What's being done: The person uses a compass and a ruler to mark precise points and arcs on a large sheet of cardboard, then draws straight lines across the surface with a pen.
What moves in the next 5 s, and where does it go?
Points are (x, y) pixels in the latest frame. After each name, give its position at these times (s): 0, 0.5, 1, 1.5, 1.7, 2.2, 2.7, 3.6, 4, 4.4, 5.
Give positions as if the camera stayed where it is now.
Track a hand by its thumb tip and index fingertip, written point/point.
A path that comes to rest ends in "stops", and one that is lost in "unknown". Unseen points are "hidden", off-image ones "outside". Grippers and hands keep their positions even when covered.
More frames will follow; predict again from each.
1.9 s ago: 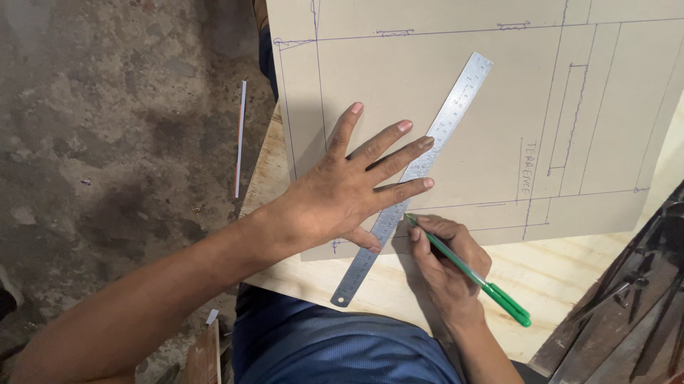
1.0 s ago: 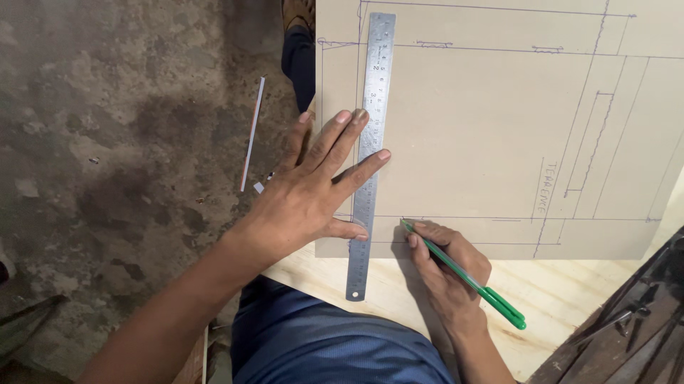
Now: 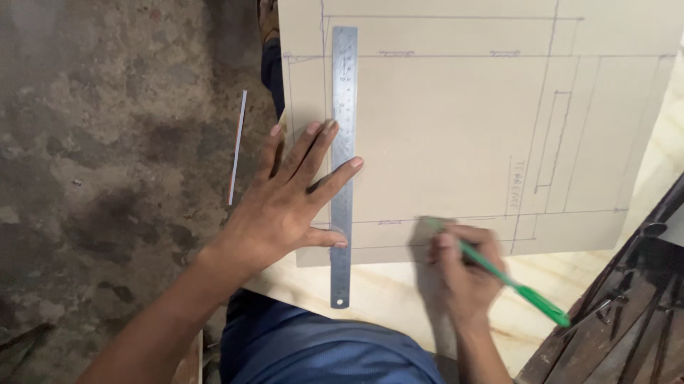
steel ruler: (342, 167) (372, 182) (378, 187) (373, 185) (373, 184) (375, 182) (425, 183) (450, 175) (457, 179) (457, 177) (395, 149)
green pen: (502, 275) (486, 284) (471, 280) (469, 278) (469, 278) (467, 274) (508, 267) (501, 269) (501, 271) (506, 268) (499, 268)
large cardboard sheet with drawn lines: (470, 126) (431, 123) (423, 126) (423, 126) (423, 126) (423, 126) (426, 113) stops
left hand: (342, 254)/(361, 160) (382, 261)/(382, 177) (405, 263)/(386, 178) (407, 262)/(383, 175) (407, 261)/(383, 174) (407, 260)/(383, 176) (411, 266)/(442, 177) (415, 249)/(468, 179) (415, 253)/(473, 187) (414, 251)/(476, 184) (385, 232)/(413, 151)
right hand: (449, 231)/(453, 227) (438, 246)/(444, 238) (421, 243)/(426, 238) (419, 240)/(425, 234) (419, 243)/(422, 234) (420, 241)/(425, 234) (460, 226)/(466, 218) (455, 224)/(464, 221) (454, 227)/(462, 223) (461, 228)/(464, 222) (449, 231)/(454, 224)

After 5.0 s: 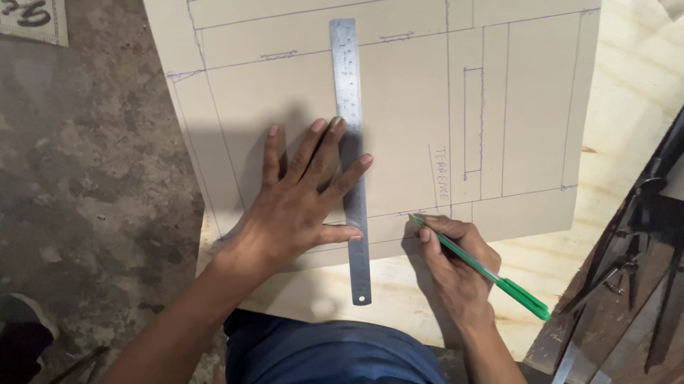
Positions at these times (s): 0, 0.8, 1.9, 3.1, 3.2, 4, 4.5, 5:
steel ruler: (353, 162) (349, 165) (331, 152) (336, 55) (336, 54) (337, 56) (367, 55) (376, 56)
green pen: (481, 267) (484, 264) (481, 231) (456, 111) (459, 112) (454, 119) (475, 108) (470, 112)
left hand: (360, 244)/(367, 162) (359, 249)/(366, 162) (340, 212)/(341, 135) (378, 113)/(324, 26) (379, 111)/(324, 26) (384, 114)/(332, 27) (355, 130)/(384, 31) (360, 133)/(397, 40)
right hand: (425, 235)/(430, 226) (428, 228)/(433, 222) (435, 214)/(436, 206) (396, 96)/(399, 87) (397, 94)/(399, 87) (395, 95)/(396, 91) (414, 87)/(418, 82) (408, 89)/(414, 82)

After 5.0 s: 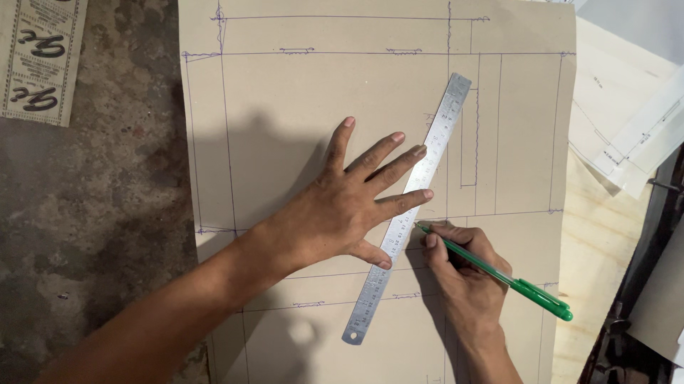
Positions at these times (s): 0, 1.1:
steel ruler: (406, 209) (346, 190)
left hand: (383, 276)/(429, 200) (354, 257)/(360, 167)

